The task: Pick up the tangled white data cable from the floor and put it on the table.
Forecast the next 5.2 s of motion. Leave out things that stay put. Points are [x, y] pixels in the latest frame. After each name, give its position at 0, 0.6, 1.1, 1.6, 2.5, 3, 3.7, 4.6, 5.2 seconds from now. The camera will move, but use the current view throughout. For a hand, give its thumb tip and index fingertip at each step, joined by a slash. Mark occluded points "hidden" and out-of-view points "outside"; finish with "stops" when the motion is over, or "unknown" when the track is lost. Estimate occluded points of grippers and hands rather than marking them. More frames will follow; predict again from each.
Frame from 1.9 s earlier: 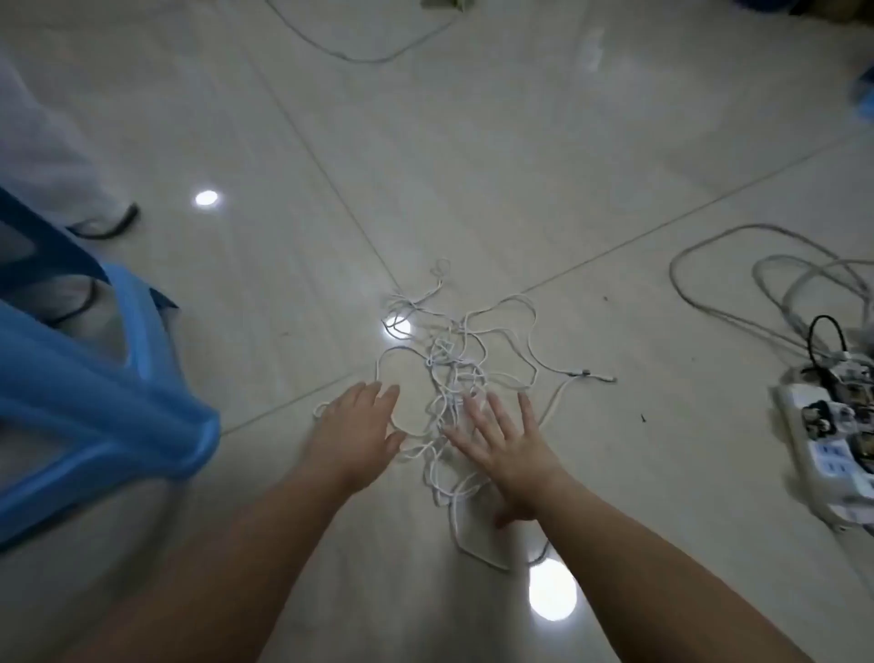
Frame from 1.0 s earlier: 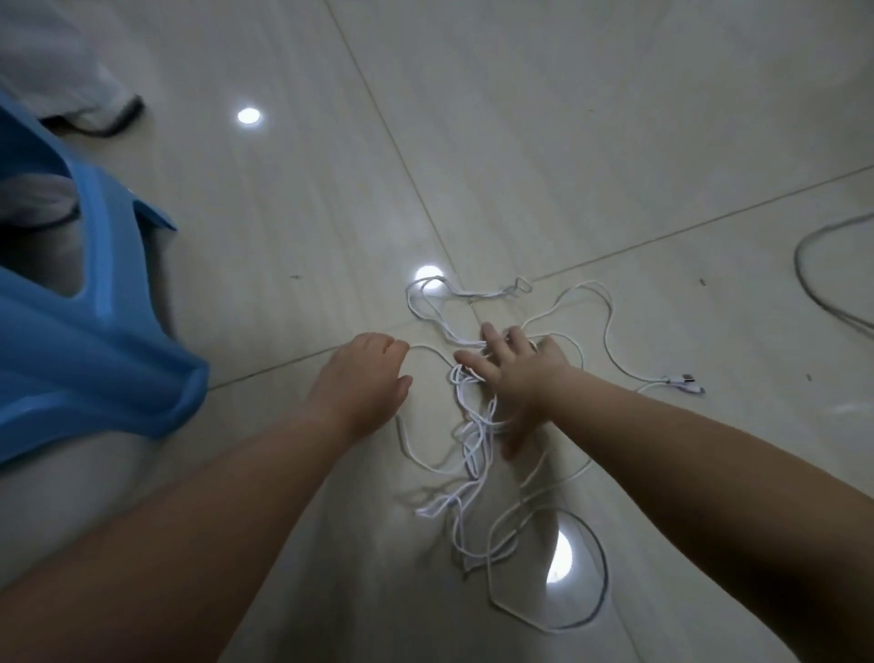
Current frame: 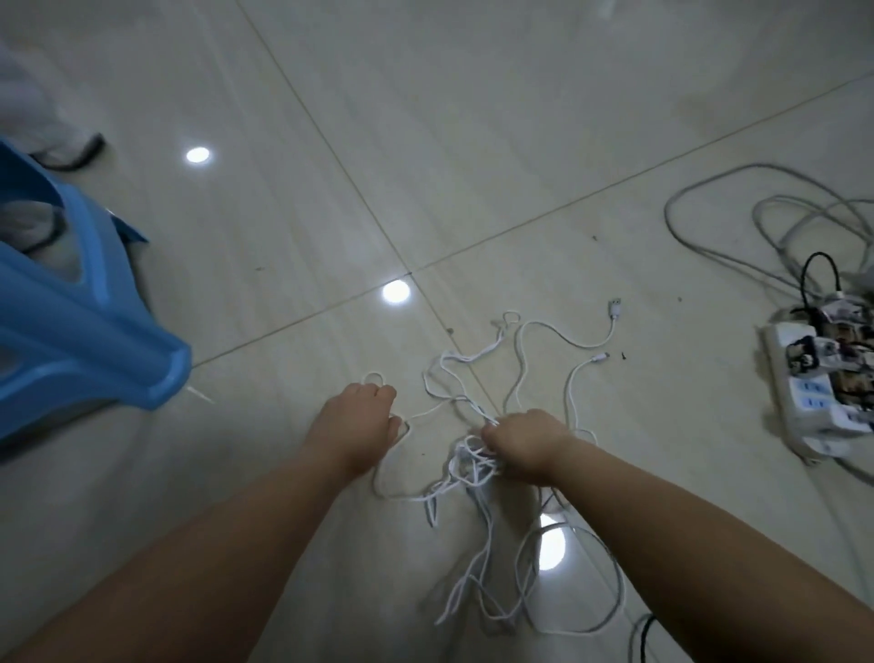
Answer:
white data cable: [481, 458] [532, 114] hidden hidden hidden hidden hidden outside outside
left hand: [401, 410]/[390, 393] [366, 230]/[360, 215] unknown
right hand: [496, 456]/[489, 435] [512, 305]/[518, 284] unknown

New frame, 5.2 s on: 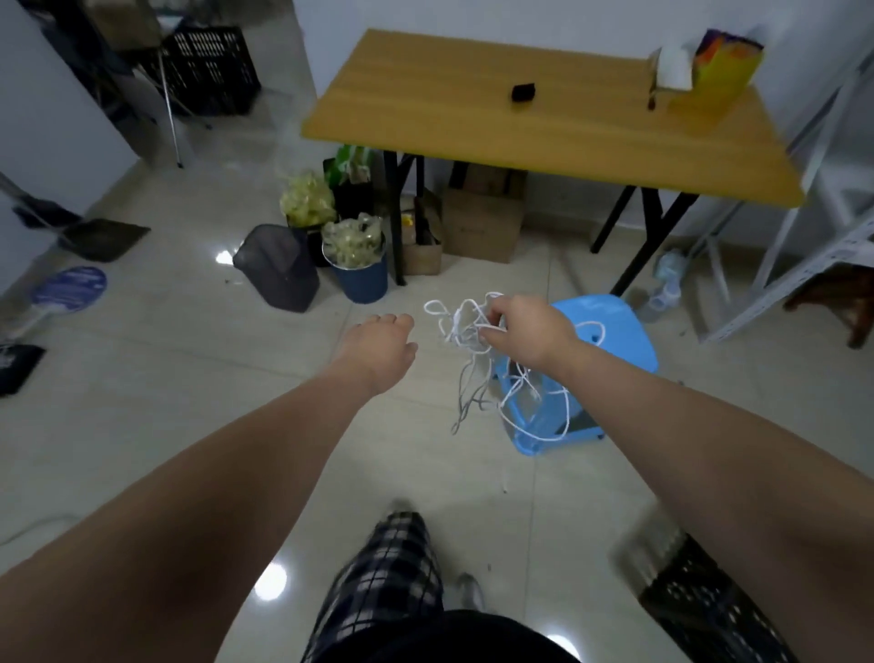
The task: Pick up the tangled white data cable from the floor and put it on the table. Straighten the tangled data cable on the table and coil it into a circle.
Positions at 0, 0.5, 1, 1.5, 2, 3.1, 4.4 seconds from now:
white data cable: [475, 342] [478, 185] [537, 55] outside outside [591, 78] [613, 92]
left hand: [412, 339]/[405, 322] [436, 175]/[434, 167] [502, 70]/[504, 61] outside outside [576, 116]/[568, 88] [601, 74]/[605, 70]
right hand: [480, 328]/[494, 330] [486, 175]/[494, 182] [549, 35]/[564, 32] outside outside [599, 89]/[603, 83] [616, 116]/[613, 108]

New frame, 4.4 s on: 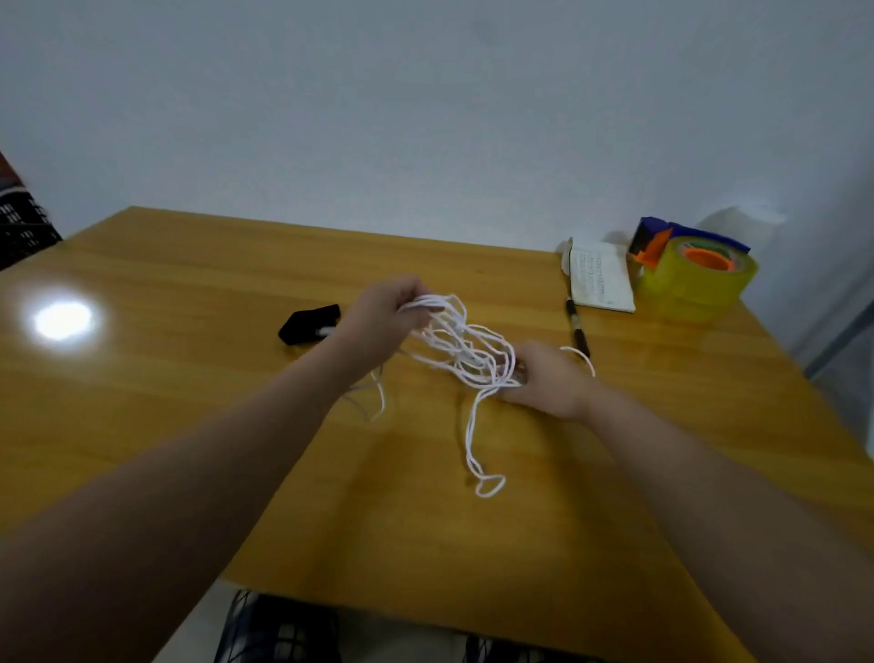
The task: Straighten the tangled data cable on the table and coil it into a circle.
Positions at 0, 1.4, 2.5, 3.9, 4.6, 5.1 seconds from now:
white data cable: [467, 349] [484, 293] [510, 335] [473, 373] [474, 367] [459, 366]
left hand: [428, 318]/[432, 314] [397, 226]/[407, 241] [422, 286]/[414, 316] [426, 208]/[408, 245] [432, 202]/[443, 227] [335, 169]/[370, 152]
right hand: [486, 392]/[481, 368] [543, 273]/[532, 295] [536, 162]/[532, 168] [466, 274]/[464, 296] [479, 233]/[466, 262] [487, 292]/[496, 300]

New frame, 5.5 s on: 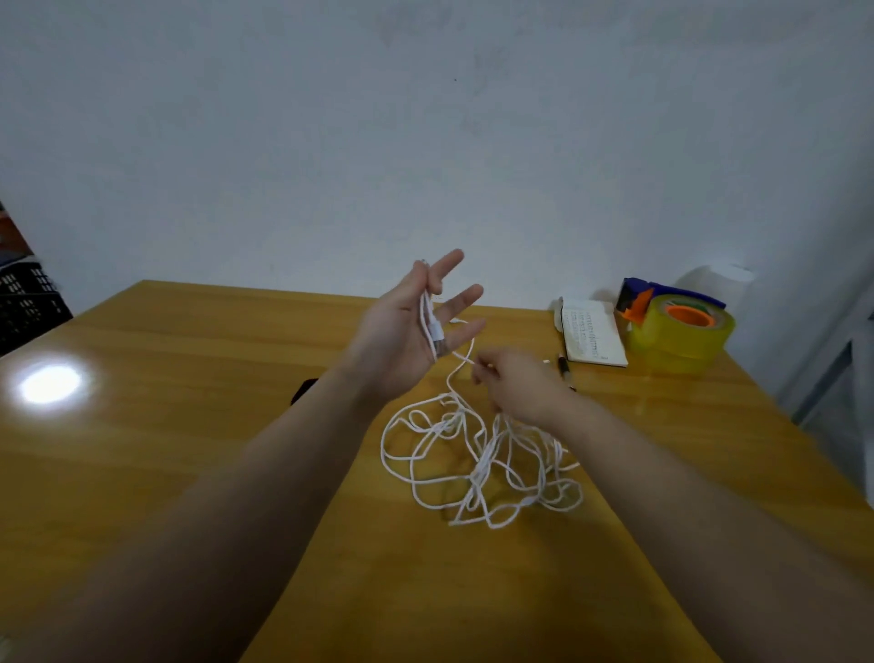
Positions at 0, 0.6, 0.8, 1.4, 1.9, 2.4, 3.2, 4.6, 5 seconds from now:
white data cable: [478, 448] [484, 446] [484, 442] [477, 413] [477, 409] [450, 406] [445, 441] [447, 381] [454, 390]
left hand: [428, 260]/[452, 281] [468, 304]/[481, 322] [479, 310]/[482, 341] [446, 312]/[432, 344] [411, 289]/[400, 328] [409, 267]/[443, 296] [374, 297]/[388, 335] [427, 279]/[426, 296] [441, 279]/[432, 315]
right hand: [473, 363]/[473, 382] [478, 372]/[462, 369] [472, 366]/[467, 369] [515, 335]/[507, 350] [530, 333]/[541, 343] [485, 299]/[503, 259] [441, 394]/[486, 424] [452, 307]/[461, 321] [478, 289]/[475, 310]

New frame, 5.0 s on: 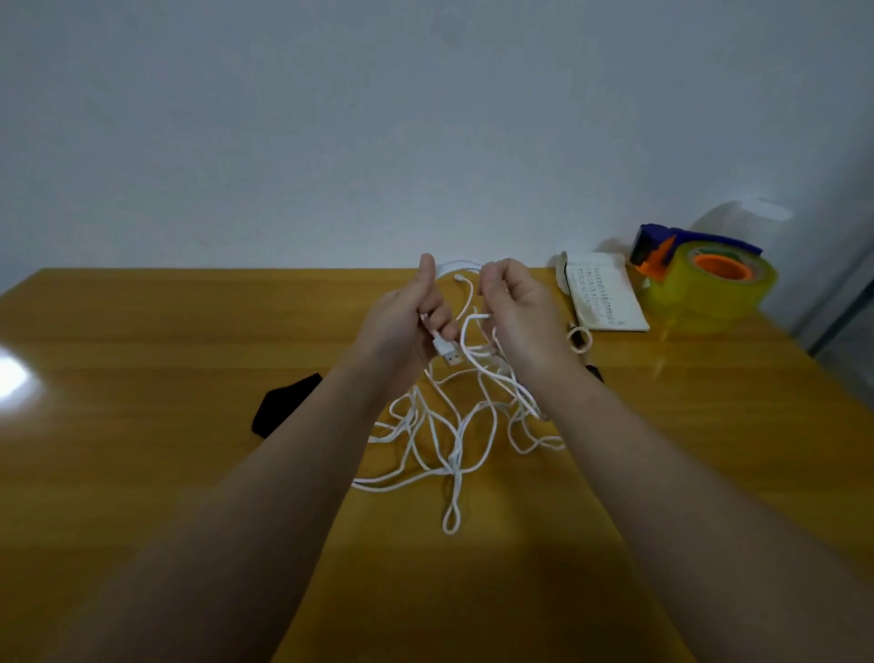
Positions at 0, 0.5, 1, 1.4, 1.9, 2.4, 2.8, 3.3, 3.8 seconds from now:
white data cable: [464, 403] [446, 414] [459, 445] [455, 458] [463, 456] [499, 515] [487, 508] [518, 497] [534, 532]
left hand: [432, 254]/[426, 307] [400, 270]/[400, 308] [371, 293]/[367, 341] [353, 314]/[402, 288] [365, 294]/[397, 288] [322, 247]/[339, 283] [423, 325]/[445, 355] [492, 355]/[505, 390] [484, 313]/[441, 387]
right hand: [484, 264]/[483, 293] [446, 365]/[444, 355] [521, 397]/[509, 384] [520, 353]/[519, 359] [515, 409]/[506, 415] [515, 487]/[482, 482] [520, 432]/[475, 423] [532, 340]/[519, 331] [507, 351]/[472, 326]

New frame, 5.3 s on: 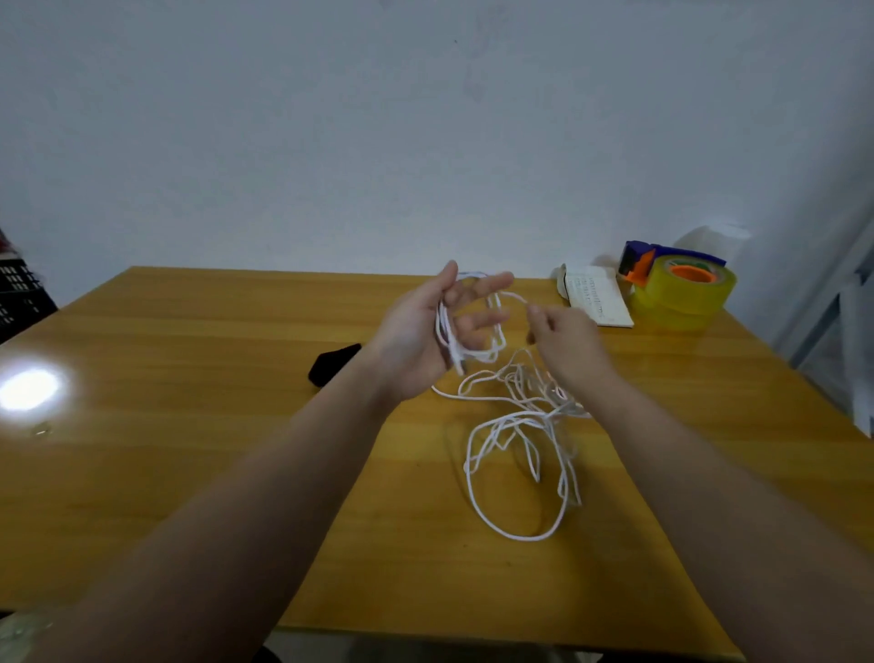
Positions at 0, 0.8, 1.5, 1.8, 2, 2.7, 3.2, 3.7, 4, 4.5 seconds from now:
white data cable: [516, 403] [507, 411] [488, 396] [511, 383] [502, 385] [534, 378] [497, 397] [547, 381] [542, 391] [542, 443]
left hand: [462, 267]/[461, 303] [473, 270]/[478, 289] [491, 312]/[492, 327] [504, 297]/[483, 318] [504, 320]/[491, 322] [456, 336]/[455, 363] [413, 321]/[406, 344] [399, 277]/[396, 306] [352, 338]/[363, 360] [431, 306]/[425, 334]
right hand: [530, 298]/[525, 340] [468, 357]/[459, 359] [482, 331]/[498, 322] [483, 324]/[513, 315] [514, 344]/[539, 341] [560, 308]/[545, 308] [588, 410]/[555, 369] [522, 337]/[517, 323] [632, 314]/[610, 351] [461, 385]/[460, 358]

